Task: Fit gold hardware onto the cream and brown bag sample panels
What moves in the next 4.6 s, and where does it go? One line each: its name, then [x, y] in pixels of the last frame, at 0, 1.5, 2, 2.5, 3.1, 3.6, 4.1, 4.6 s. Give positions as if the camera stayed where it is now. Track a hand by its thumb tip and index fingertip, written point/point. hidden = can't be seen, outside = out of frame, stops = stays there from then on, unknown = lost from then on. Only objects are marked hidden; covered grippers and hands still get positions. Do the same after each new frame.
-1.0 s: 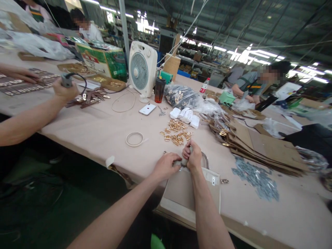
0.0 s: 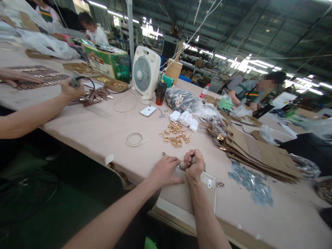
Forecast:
cream and tan bag panel with handles: [183, 195] [183, 195] [183, 195] [183, 195] [183, 195] [186, 194] [196, 198] [206, 195]
small off-white cylindrical tool: [187, 164] [181, 161] [246, 196] [284, 227] [282, 221] stops
left hand: [183, 182]/[182, 165] [183, 181]/[180, 167] [184, 176]/[183, 159] [183, 175]/[184, 158] [182, 173]/[182, 159] [181, 168]/[183, 159] [187, 185]/[190, 168] [192, 186]/[196, 178]
right hand: [196, 153]/[191, 158] [181, 153]/[180, 163] [270, 186]/[259, 190] [287, 207]/[293, 210] [258, 207]/[261, 202] [215, 191]/[221, 184] [220, 171]/[221, 169] [222, 165]/[224, 163]

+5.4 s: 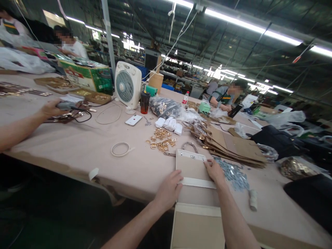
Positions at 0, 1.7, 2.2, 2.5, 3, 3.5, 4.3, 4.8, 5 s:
cream and tan bag panel with handles: [196, 195] [210, 196] [207, 194] stops
long strip of cream tape: [94, 175] hidden [176, 180] [179, 178] [170, 192] [172, 196] [171, 215] [201, 206] [202, 206]
right hand: [205, 162]/[207, 162] [177, 186]/[176, 180] [183, 183]/[181, 181] [184, 187]/[183, 181] [171, 194]/[171, 187] [177, 203]/[175, 210] [185, 232]/[185, 221] [210, 210]/[208, 202] [208, 209]/[206, 210]

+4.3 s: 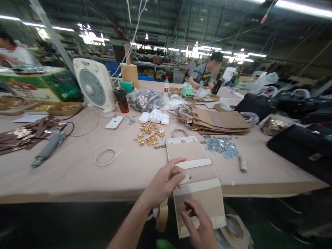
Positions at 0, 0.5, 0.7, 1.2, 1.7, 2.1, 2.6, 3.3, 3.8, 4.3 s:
long strip of cream tape: [164, 207] [192, 189] [193, 188] [195, 190] [194, 189] [191, 186] [191, 187] [186, 175] [184, 171] [183, 171]
left hand: [184, 174]/[186, 162] [191, 191]/[201, 165] [193, 189]/[201, 173] [194, 191]/[193, 196] [191, 186]/[194, 190] [189, 187]/[193, 190] [190, 183]/[192, 189] [188, 173]/[190, 177] [186, 171]/[188, 172] [185, 172]/[187, 172]
right hand: [186, 214]/[184, 204] [201, 189]/[198, 183] [200, 189]/[198, 190] [202, 191]/[201, 191] [200, 191]/[200, 177] [195, 188]/[192, 187] [198, 190]/[197, 194] [203, 138]/[202, 140] [190, 138]/[190, 140] [183, 139]/[184, 141]

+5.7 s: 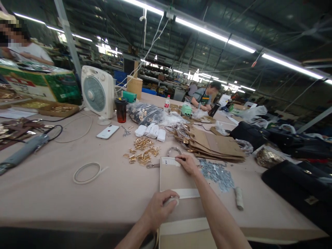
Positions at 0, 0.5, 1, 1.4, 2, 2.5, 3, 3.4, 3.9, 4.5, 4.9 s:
long strip of cream tape: [174, 201] [156, 232] [173, 198] [175, 197] [178, 200] [174, 201] [174, 205] [174, 203] [173, 202] [173, 201] [175, 200]
left hand: [176, 202]/[179, 201] [174, 195]/[175, 183] [172, 203]/[176, 182] [174, 206]/[179, 190] [179, 204]/[180, 209] [175, 202]/[174, 208] [177, 197]/[176, 204] [176, 196]/[175, 203] [176, 195]/[175, 203] [176, 194]/[175, 202] [177, 194]/[178, 200]
right hand: [177, 159]/[175, 159] [182, 159]/[180, 156] [179, 198]/[176, 194] [179, 202]/[177, 204] [180, 204]/[179, 204] [179, 203]/[179, 207] [204, 168]/[202, 168] [192, 162]/[193, 165] [191, 162]/[192, 165] [190, 165]/[190, 163] [188, 161]/[188, 160]

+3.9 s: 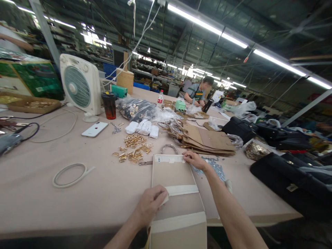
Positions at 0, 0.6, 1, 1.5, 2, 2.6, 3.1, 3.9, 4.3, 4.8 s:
long strip of cream tape: [164, 201] [165, 200] [166, 198] [156, 220] [162, 203] [155, 227] [155, 232] [153, 226] [151, 232] [151, 233]
left hand: [167, 193]/[166, 201] [167, 192]/[167, 200] [168, 193]/[170, 198] [170, 199]/[172, 185] [165, 207]/[169, 180] [169, 203]/[172, 204] [171, 203]/[173, 206] [166, 198]/[166, 203] [169, 202]/[169, 206] [167, 203]/[169, 206]
right hand: [183, 158]/[185, 161] [182, 161]/[183, 160] [181, 158]/[181, 157] [184, 160]/[183, 157] [168, 204]/[164, 200] [172, 201]/[170, 202] [173, 202]/[171, 199] [177, 201]/[177, 204] [169, 162]/[169, 164] [159, 157]/[160, 160]

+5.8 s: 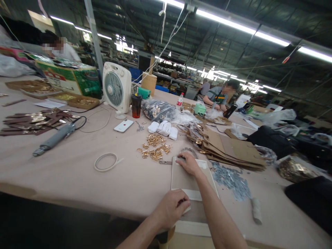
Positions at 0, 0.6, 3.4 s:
cream and tan bag panel with handles: [196, 211] [196, 211] [202, 233]
left hand: [188, 204]/[189, 208] [189, 199]/[188, 204] [146, 182]/[143, 173]
right hand: [177, 160]/[178, 157] [184, 158]/[182, 154] [198, 203]/[195, 195]

